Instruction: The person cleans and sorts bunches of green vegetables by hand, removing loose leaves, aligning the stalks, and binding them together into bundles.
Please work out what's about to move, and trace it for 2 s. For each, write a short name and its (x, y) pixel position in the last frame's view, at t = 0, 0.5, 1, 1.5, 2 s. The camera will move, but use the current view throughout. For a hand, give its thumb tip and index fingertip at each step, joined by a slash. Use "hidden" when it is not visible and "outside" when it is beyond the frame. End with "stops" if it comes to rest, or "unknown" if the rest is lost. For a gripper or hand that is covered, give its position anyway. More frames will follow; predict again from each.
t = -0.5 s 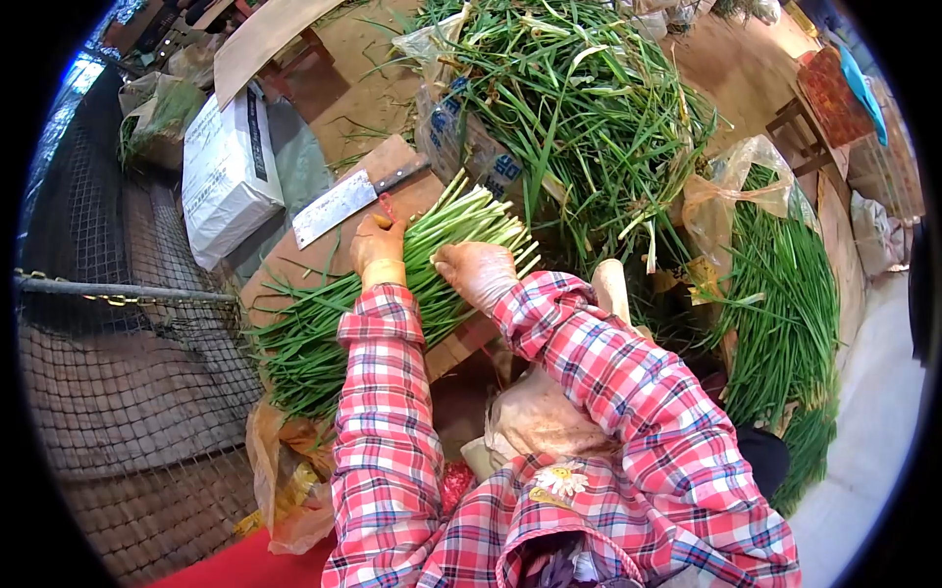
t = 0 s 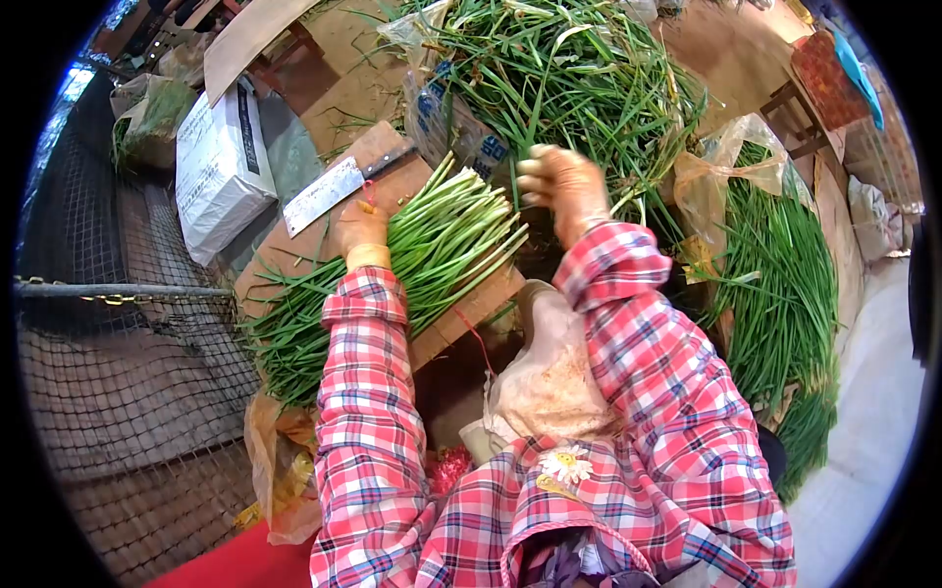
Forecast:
red binding string: (369, 191) (358, 199) (355, 205) hidden hidden
bunch of trimmed green stalks: (419, 257) (419, 257) (399, 263) (403, 269) (502, 286)
left hand: (379, 207)/(370, 215) (367, 216)/(362, 220) (423, 288)/(382, 225) (438, 291)/(398, 225) (526, 263)/(530, 217)
right hand: (544, 145)/(533, 151) (475, 319)/(480, 308) (420, 253)/(424, 244) (494, 201)/(469, 181) (823, 351)/(849, 327)

